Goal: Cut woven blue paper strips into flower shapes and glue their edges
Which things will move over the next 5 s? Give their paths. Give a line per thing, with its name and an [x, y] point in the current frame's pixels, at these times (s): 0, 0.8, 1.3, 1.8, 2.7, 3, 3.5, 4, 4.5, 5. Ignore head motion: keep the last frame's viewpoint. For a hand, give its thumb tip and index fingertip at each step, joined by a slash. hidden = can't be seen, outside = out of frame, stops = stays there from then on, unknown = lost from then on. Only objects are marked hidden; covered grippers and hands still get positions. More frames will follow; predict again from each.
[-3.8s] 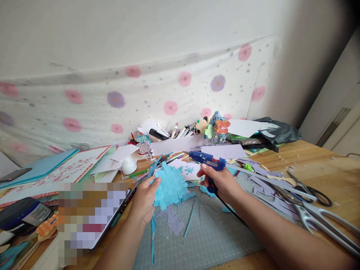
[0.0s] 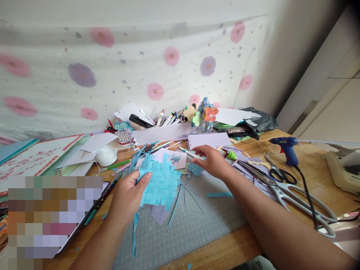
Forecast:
woven blue paper mat: hidden [168, 182] [164, 170] [165, 177] [169, 192] [169, 182] [168, 182] [166, 188] [166, 189] [161, 186]
right hand: [191, 160]/[191, 154] [174, 176]/[176, 171] [196, 148]/[195, 156] [196, 157]/[195, 147] [177, 172]/[186, 179] [178, 169]/[187, 175] [176, 173]/[188, 175] [176, 171]/[183, 182] [173, 181]/[184, 182] [186, 178]/[182, 175]

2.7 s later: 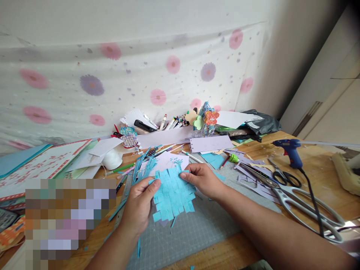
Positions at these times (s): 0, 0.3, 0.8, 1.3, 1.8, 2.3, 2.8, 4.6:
woven blue paper mat: [173, 194] [172, 184] [172, 184] [170, 190] [169, 191] [165, 187] [163, 183] [164, 184]
left hand: [161, 181]/[160, 189] [167, 182]/[162, 188] [167, 181]/[162, 188] [167, 179]/[166, 178] [164, 178]/[162, 181] [158, 176]/[155, 183] [153, 174]/[153, 175] unknown
right hand: [180, 174]/[188, 181] [181, 171]/[190, 178] [179, 175]/[191, 178] [179, 173]/[186, 184] [177, 183]/[187, 184] [189, 180]/[185, 177] [189, 160]/[193, 167] [188, 176]/[183, 164]

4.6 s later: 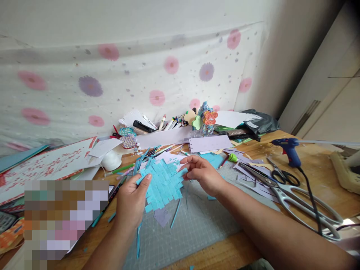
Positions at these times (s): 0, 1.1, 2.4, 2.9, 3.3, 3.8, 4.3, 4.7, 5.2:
woven blue paper mat: [162, 184] [168, 192] [165, 189] [163, 188] [155, 182] [154, 178] [129, 165] [91, 162] [155, 174]
right hand: [186, 176]/[182, 165] [181, 185]/[177, 172] [181, 185]/[181, 173] [176, 182]/[181, 173] [185, 166]/[188, 166] [170, 199]/[173, 193] [191, 212]/[191, 212] [200, 224]/[199, 228] [176, 185]/[184, 183]

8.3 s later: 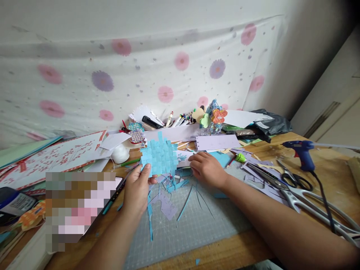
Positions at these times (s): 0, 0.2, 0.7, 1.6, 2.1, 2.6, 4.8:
woven blue paper mat: [159, 157] [156, 155] [178, 164] [182, 172] [179, 172] [181, 172] [160, 164]
green paper flower template: hidden [191, 169] [185, 171] [183, 174] [181, 173] [181, 174] [164, 165]
large silver scissors: [294, 198] [294, 198] [294, 198] [294, 198] [294, 198] [294, 198] [294, 189]
left hand: [152, 164]/[151, 168] [149, 163]/[149, 166] [171, 171]/[173, 175] [181, 179]/[182, 179] [179, 178]/[179, 175] [180, 178]/[179, 172] [161, 168]/[157, 163]
right hand: [194, 168]/[191, 169] [196, 164]/[196, 166] [191, 162]/[194, 166] [189, 163]/[190, 166] [189, 164]/[190, 157] [185, 173]/[184, 170] [294, 190]/[287, 174]

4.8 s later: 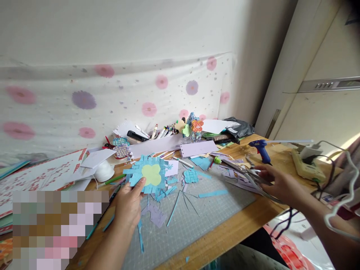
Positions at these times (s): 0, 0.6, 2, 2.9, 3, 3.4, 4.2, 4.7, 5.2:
woven blue paper mat: [147, 175] [135, 172] [123, 173] [121, 173] [122, 172] [121, 172] [122, 173] [123, 173] [125, 173]
green paper flower template: [151, 175] [139, 172] [127, 172] [126, 172] [125, 172] [125, 171] [126, 172] stops
large silver scissors: [254, 178] [171, 164] [161, 185] [163, 185] [163, 184] [164, 186] [162, 183] stops
left hand: [148, 178]/[144, 175] [135, 176]/[131, 174] [121, 176]/[119, 175] [120, 175]/[118, 173] [120, 175]/[118, 174] [121, 175]/[116, 172] [119, 176]/[118, 175] [120, 176]/[116, 172] [122, 176]/[119, 173]
right hand: [257, 180]/[252, 168] [171, 173]/[170, 167] [168, 195]/[172, 199] [167, 200]/[172, 198] [167, 200]/[173, 198] [167, 202]/[169, 199] [168, 200]/[169, 196] [169, 199]/[172, 195] [170, 197]/[169, 192]

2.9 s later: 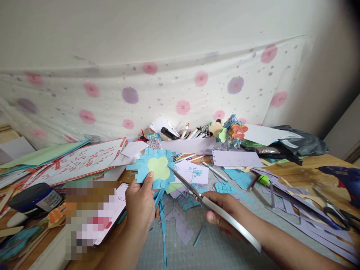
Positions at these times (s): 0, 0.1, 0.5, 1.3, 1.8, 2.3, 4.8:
woven blue paper mat: [155, 168] [155, 168] [155, 168] [155, 168] [156, 168] [158, 169] [165, 173]
green paper flower template: [159, 168] [158, 168] [158, 168] [159, 168] [159, 168] [161, 169] [168, 173]
left hand: [154, 171]/[151, 168] [154, 171]/[151, 168] [154, 171]/[150, 166] [153, 172]/[151, 169] [153, 171]/[150, 166] [155, 172]/[152, 167] [162, 175]/[158, 168]
right hand: [205, 220]/[206, 215] [205, 219]/[207, 215] [204, 222]/[202, 214] [206, 220]/[202, 210] [207, 219]/[206, 210] [209, 218]/[203, 205] [211, 218]/[205, 213]

